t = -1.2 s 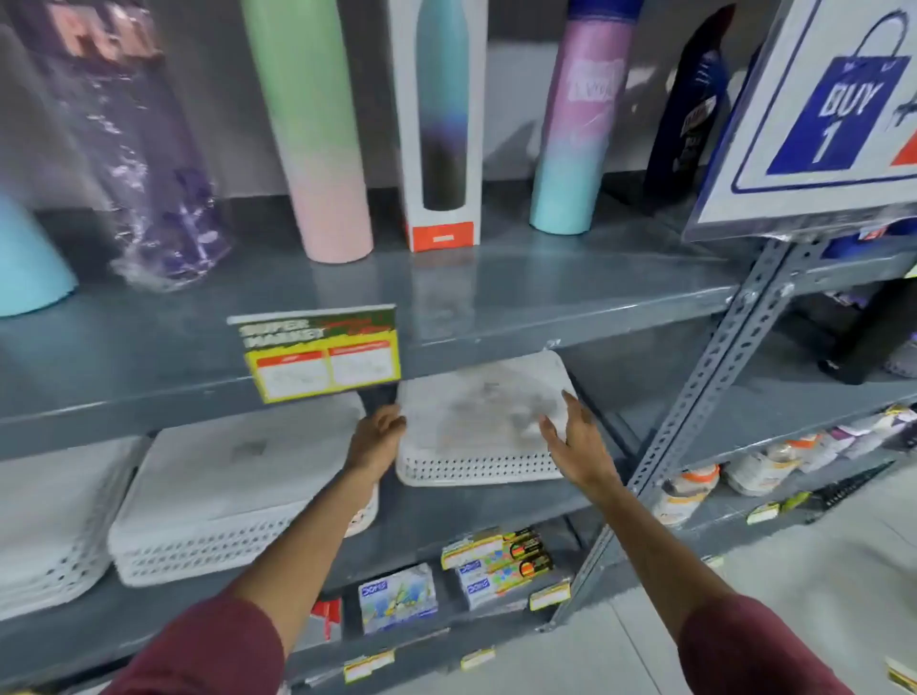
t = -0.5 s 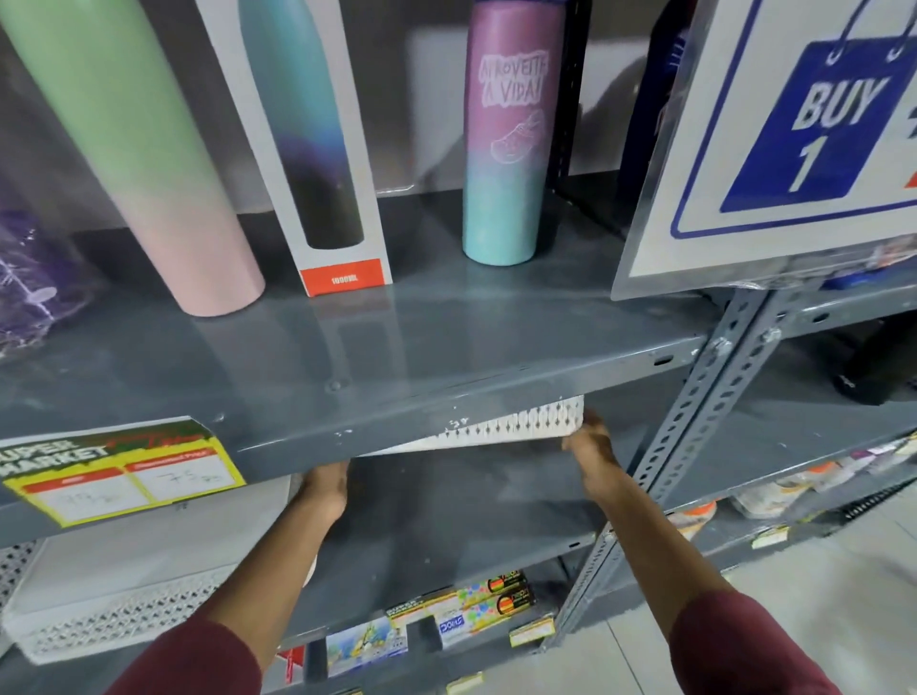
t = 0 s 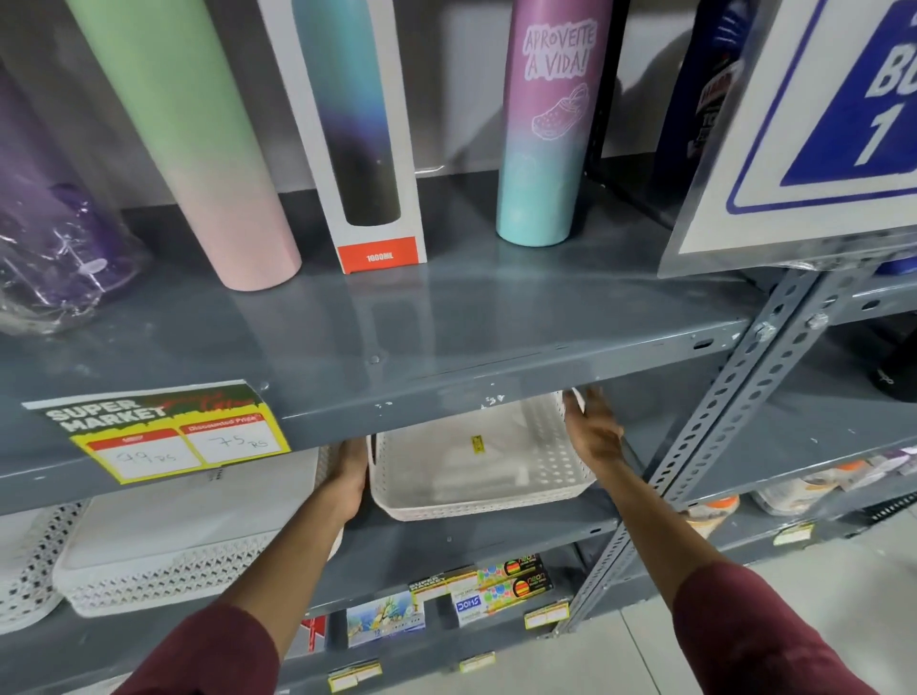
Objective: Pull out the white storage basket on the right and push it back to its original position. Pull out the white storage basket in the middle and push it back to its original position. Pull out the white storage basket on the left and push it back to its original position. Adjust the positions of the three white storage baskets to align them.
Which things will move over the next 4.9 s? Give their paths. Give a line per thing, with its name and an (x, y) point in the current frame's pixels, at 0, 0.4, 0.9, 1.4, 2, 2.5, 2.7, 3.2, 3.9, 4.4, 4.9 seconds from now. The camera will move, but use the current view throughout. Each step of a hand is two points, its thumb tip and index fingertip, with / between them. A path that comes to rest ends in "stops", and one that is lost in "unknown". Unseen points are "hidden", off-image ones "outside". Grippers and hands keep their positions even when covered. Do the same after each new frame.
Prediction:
white perforated storage basket: (480, 456) (503, 443) (503, 443) (503, 443) (503, 443) (503, 443) (503, 443) (503, 443) (503, 443) (482, 462) (464, 445)
white perforated storage basket: (193, 533) (210, 524) (217, 507) (228, 510) (251, 501) (251, 501) (251, 501) (251, 501) (242, 500) (245, 516) (251, 494)
white perforated storage basket: (29, 565) (29, 565) (29, 565) (29, 565) outside outside outside outside outside outside outside
left hand: (369, 408)/(385, 414) (154, 464)/(148, 456) (95, 509)/(108, 495) (65, 504)/(105, 498) outside outside outside outside (92, 507)/(86, 501) (84, 533)/(93, 507) (99, 498)/(110, 486)
right hand: (563, 390)/(576, 393) (330, 441)/(336, 436) (293, 489)/(312, 445) (331, 439)/(325, 453) outside outside/(23, 488) (22, 514)/outside (26, 554)/(87, 549) (326, 456)/(383, 425) (345, 475)/(357, 463) (347, 443)/(362, 436)

